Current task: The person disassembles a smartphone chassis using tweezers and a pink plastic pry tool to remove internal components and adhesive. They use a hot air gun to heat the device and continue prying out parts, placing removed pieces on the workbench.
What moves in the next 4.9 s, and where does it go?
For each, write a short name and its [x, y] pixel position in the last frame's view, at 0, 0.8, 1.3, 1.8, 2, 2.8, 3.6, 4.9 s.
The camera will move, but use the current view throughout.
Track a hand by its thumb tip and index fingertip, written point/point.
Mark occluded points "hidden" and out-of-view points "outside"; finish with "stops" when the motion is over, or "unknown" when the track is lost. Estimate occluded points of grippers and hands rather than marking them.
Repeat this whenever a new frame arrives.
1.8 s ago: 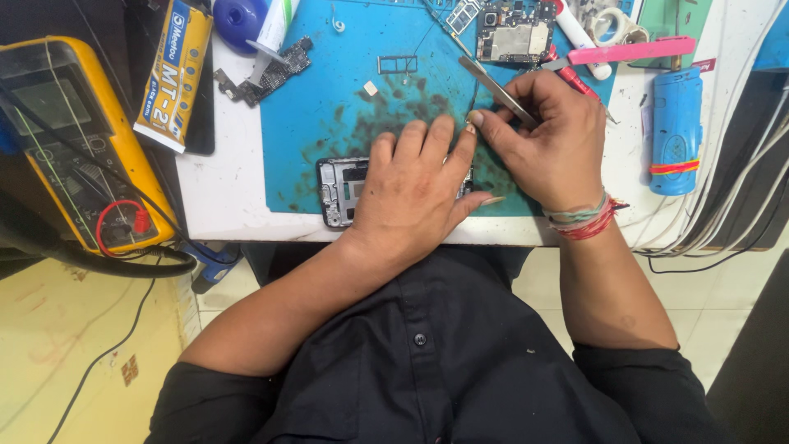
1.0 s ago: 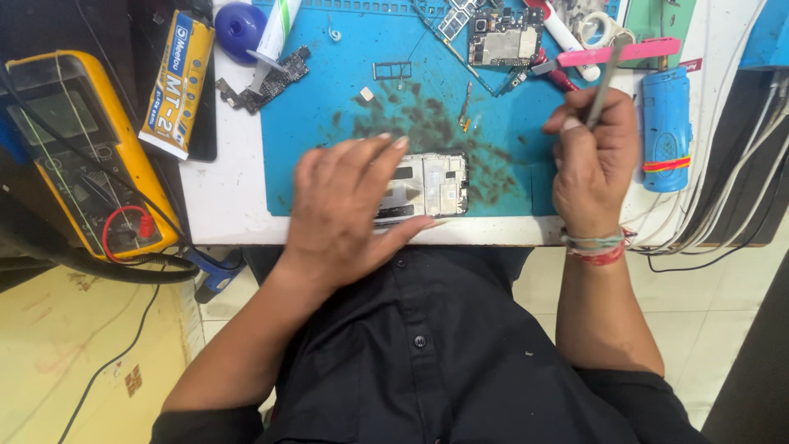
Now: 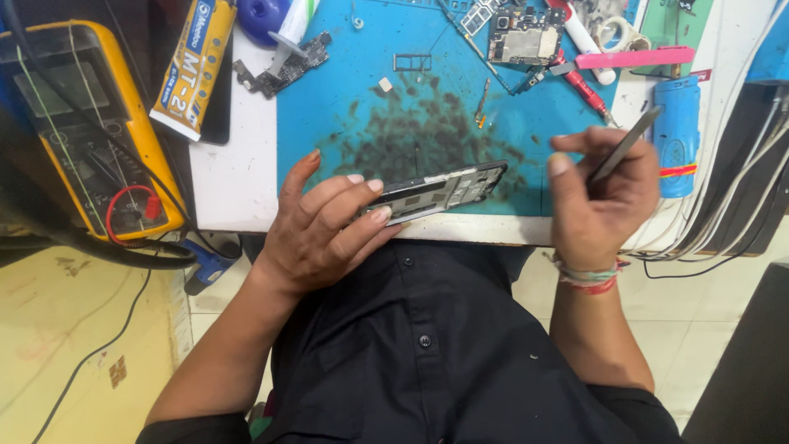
smartphone chassis: [425, 197] [426, 196] [424, 198] [418, 201] [419, 203] [428, 192] [431, 182] [359, 186]
metal tweezers: [623, 148] [599, 197] [530, 209] [496, 220] [504, 226] [594, 260] [743, 187] [577, 195]
left hand: [396, 221]/[384, 215] [395, 215]/[376, 234] [396, 215]/[381, 234] [395, 223]/[381, 242] [394, 224]/[380, 233] [405, 217]/[361, 226] [413, 243]/[344, 195] [412, 217]/[354, 142]
right hand: [560, 159]/[595, 143] [533, 178]/[565, 184] [492, 184]/[517, 161] [488, 187]/[508, 191] [482, 184]/[508, 196] [575, 196]/[580, 203] [691, 146]/[709, 165] [607, 173]/[537, 179]

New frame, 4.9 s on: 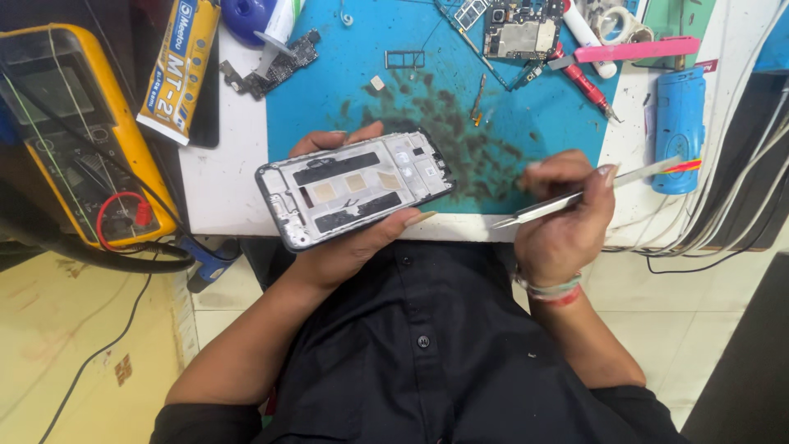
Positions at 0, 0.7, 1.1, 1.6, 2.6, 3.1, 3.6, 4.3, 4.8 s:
smartphone chassis: [355, 186] [364, 185] [366, 185] [365, 186] [364, 185] [366, 187] [374, 206] [333, 167] [342, 160]
metal tweezers: [582, 195] [535, 190] [534, 191] [516, 219] [495, 239] [540, 215] [497, 199] [560, 167] [548, 181]
tiny phone component: hidden hidden hidden hidden hidden hidden hidden [494, 145] [481, 158]
left hand: [410, 218]/[350, 140] [419, 218]/[359, 140] [419, 219]/[362, 146] [421, 219]/[362, 149] [420, 213]/[360, 147] [423, 218]/[364, 143] [432, 235]/[372, 160] [383, 206]/[327, 125] [419, 223]/[438, 211]
right hand: [615, 172]/[541, 178] [487, 177]/[486, 162] [480, 176]/[484, 167] [467, 187]/[473, 178] [454, 190]/[466, 183] [497, 181]/[507, 161] [456, 176]/[459, 160] [512, 151]/[537, 130] [502, 166]/[526, 143]

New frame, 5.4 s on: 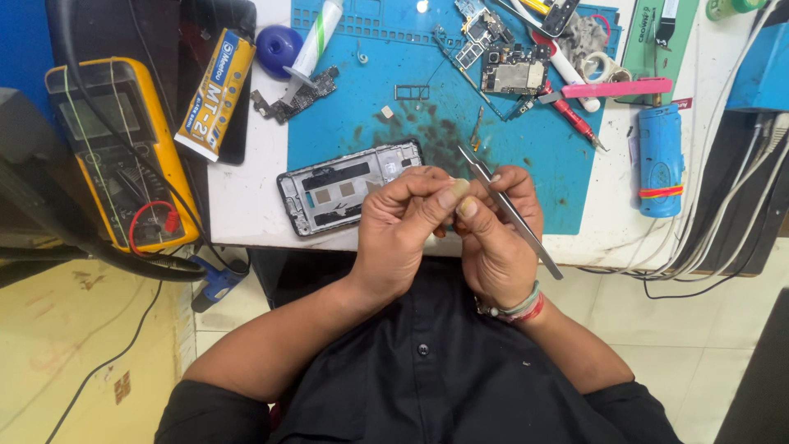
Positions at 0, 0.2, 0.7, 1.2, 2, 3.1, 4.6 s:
smartphone chassis: [350, 189] [350, 189] [350, 189] [350, 189] [350, 189] [383, 197] [668, 17]
metal tweezers: [509, 210] [513, 215] [509, 218] [509, 218] [400, 79] [574, 228] [702, 42]
tiny phone component: [460, 201] [454, 202] [454, 197] [454, 203] hidden [405, 10] [405, 10]
left hand: [450, 194]/[456, 192] [429, 184]/[461, 185] [438, 194]/[449, 180] [445, 206]/[453, 192] [222, 241]/[241, 221] [383, 232]/[359, 164] [412, 213]/[400, 178]
right hand: [470, 205]/[494, 185] [474, 201]/[497, 188] [472, 201]/[490, 185] [464, 210]/[492, 194] [396, 37]/[390, 30] [547, 186]/[551, 167] [699, 89]/[754, 17]

